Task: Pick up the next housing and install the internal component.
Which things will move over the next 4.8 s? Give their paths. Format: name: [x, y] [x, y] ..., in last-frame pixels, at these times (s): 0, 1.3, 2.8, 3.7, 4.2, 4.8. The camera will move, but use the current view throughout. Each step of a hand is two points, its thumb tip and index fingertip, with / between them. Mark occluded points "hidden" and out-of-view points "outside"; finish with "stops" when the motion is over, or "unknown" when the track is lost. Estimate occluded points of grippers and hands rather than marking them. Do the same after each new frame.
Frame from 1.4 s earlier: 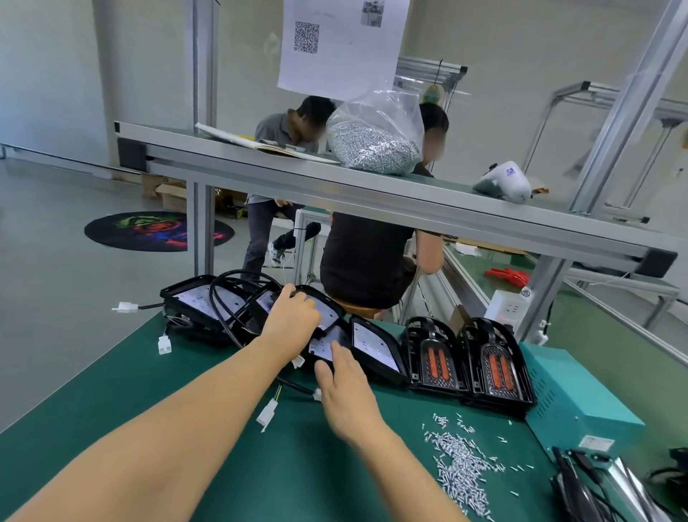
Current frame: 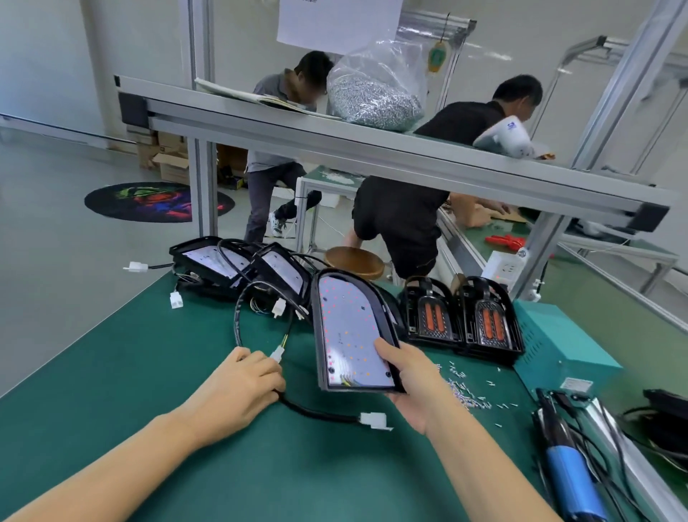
black housing with white LED board and cable: [355, 332] [329, 424] [346, 420] [346, 418] [346, 418] [328, 419]
black reflector insert with two orange strips: [432, 312] [432, 312] [432, 312] [430, 308] [433, 296] [346, 396]
left hand: [280, 395]/[278, 401] [291, 379]/[302, 381] [300, 385]/[303, 376] [300, 382]/[304, 371] [300, 384]/[306, 367] [282, 352]/[304, 360]
right hand: [370, 345]/[358, 343] [386, 423]/[360, 401] [455, 347]/[447, 329] [415, 323]/[442, 329] [418, 316]/[448, 319] [340, 429]/[371, 405]

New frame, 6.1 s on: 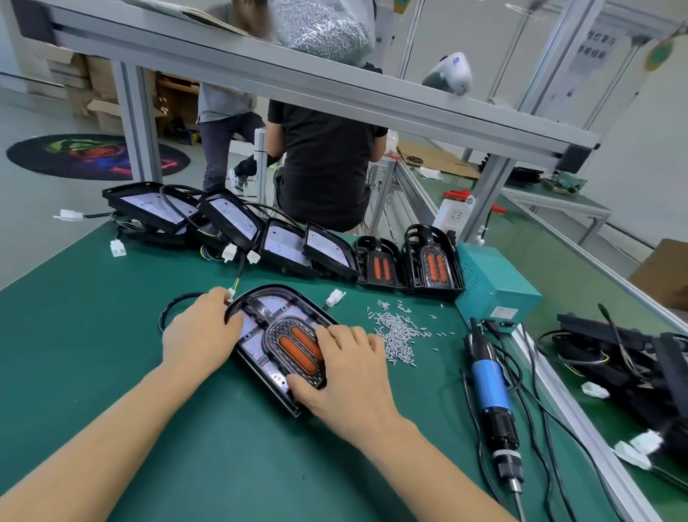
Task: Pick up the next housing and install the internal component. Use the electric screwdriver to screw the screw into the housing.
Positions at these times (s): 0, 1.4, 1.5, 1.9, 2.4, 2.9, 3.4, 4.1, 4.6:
blue and black electric screwdriver: [490, 390] [486, 385] [487, 386] [486, 385] [487, 385] [515, 372] [524, 292] [471, 243] [451, 247]
left hand: [236, 308]/[227, 294] [358, 326]/[369, 337] [358, 327]/[368, 337] [357, 345]/[356, 337] [354, 328]/[367, 327] [383, 320]/[387, 324] [345, 320]/[346, 311] [306, 315]/[316, 320] [314, 315]/[324, 318]
right hand: [290, 371]/[312, 333] [468, 380]/[496, 364] [468, 380]/[497, 362] [466, 382]/[501, 369] [467, 381]/[502, 368] [486, 379]/[498, 375] [495, 268]/[497, 256] [467, 208]/[484, 209] [446, 218]/[464, 209]

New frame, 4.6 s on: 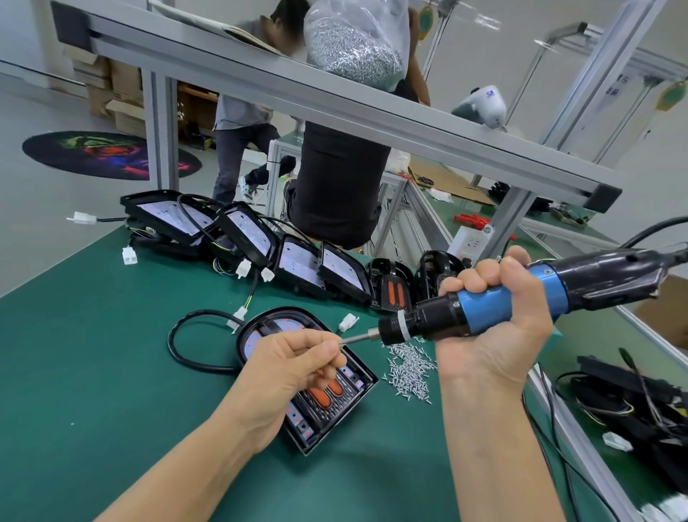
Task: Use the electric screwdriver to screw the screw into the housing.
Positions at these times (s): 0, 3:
blue and black electric screwdriver: [507, 300] [395, 270]
small silver screw: [340, 343] [296, 334]
left hand: [338, 350]/[348, 354] [314, 347]/[290, 309]
right hand: [490, 262]/[511, 253] [367, 258]/[384, 244]

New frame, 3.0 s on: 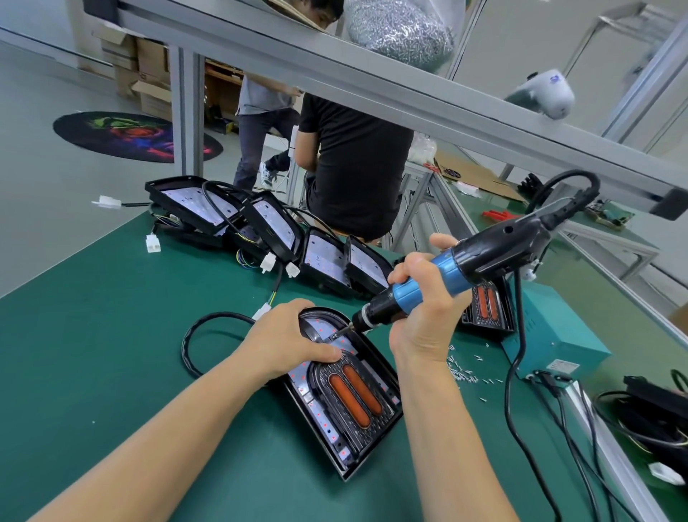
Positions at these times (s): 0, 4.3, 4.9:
blue and black electric screwdriver: [439, 278] hidden outside

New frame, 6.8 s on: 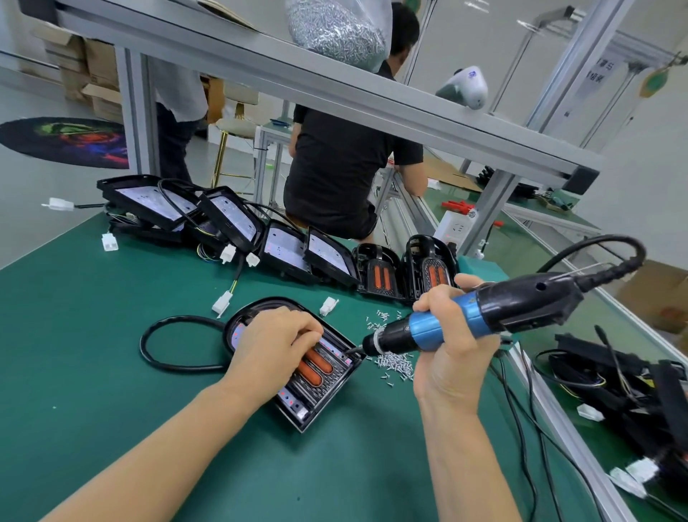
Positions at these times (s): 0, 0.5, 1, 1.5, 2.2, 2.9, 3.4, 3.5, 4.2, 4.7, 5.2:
black housing with white LED board and cable: [294, 361] [294, 357] [297, 356] [301, 347] [301, 347] [301, 347] [301, 347] [301, 347] [286, 361] [283, 362] [294, 360]
blue and black electric screwdriver: [457, 320] [444, 316] [485, 338] [561, 445] [561, 455] [528, 349] [449, 307] [445, 304] [333, 284] [318, 287] [404, 316]
small silver screw: hidden hidden hidden hidden hidden hidden [286, 329] [284, 329] [235, 346] hidden hidden
left hand: [318, 330]/[322, 344] [324, 327]/[324, 335] [326, 322]/[327, 329] [378, 322]/[380, 333] [362, 324]/[373, 332] [321, 330]/[324, 338] [281, 331]/[285, 335] [283, 330]/[283, 337] [230, 340]/[237, 345] [232, 341]/[237, 346] [239, 339]/[241, 346]
right hand: [428, 293]/[456, 281] [414, 292]/[432, 294] [464, 307]/[495, 294] [543, 401]/[583, 404] [545, 419]/[578, 412] [515, 310]/[546, 305] [429, 273]/[457, 261] [424, 271]/[452, 258] [307, 265]/[331, 245] [284, 269]/[304, 266] [380, 285]/[412, 270]

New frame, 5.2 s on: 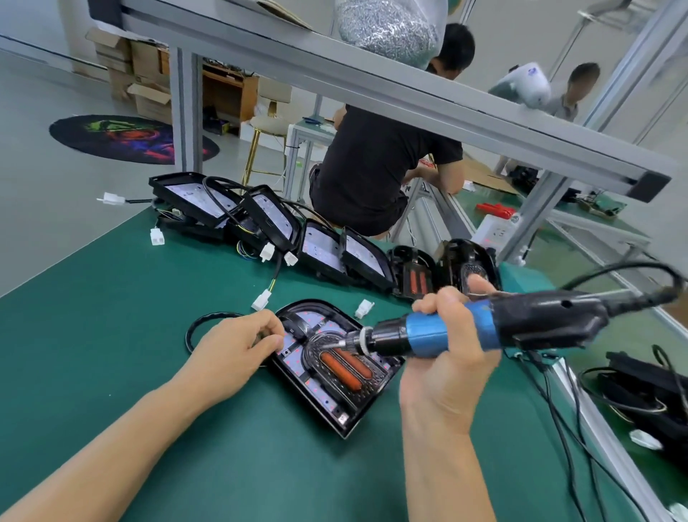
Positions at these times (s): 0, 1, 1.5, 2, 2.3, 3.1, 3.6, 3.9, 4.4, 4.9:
black housing with white LED board and cable: [333, 364] [346, 355] [346, 355] [346, 355] [346, 355] [346, 355] [334, 357] [328, 360] stops
blue and black electric screwdriver: [457, 328] [605, 473] [599, 469] [627, 436] [620, 418] [580, 375] [495, 350] [445, 353] [430, 354] [441, 350]
small silver screw: hidden hidden hidden hidden [384, 375] [366, 369] [346, 389] hidden hidden hidden
left hand: [279, 339]/[281, 346] [396, 350]/[408, 352] [395, 345]/[409, 350] [412, 333]/[413, 344] [379, 371]/[381, 382] [363, 364]/[363, 375] [332, 359]/[328, 372] [322, 377]/[317, 386] [320, 381]/[324, 392] [308, 390]/[330, 389]
right hand: [432, 295]/[466, 280] [585, 429]/[625, 427] [577, 424]/[616, 422] [603, 390]/[650, 391] [602, 370]/[642, 375] [563, 332]/[592, 321] [460, 319]/[495, 300] [402, 332]/[434, 305] [389, 330]/[415, 309] [404, 321]/[431, 297]

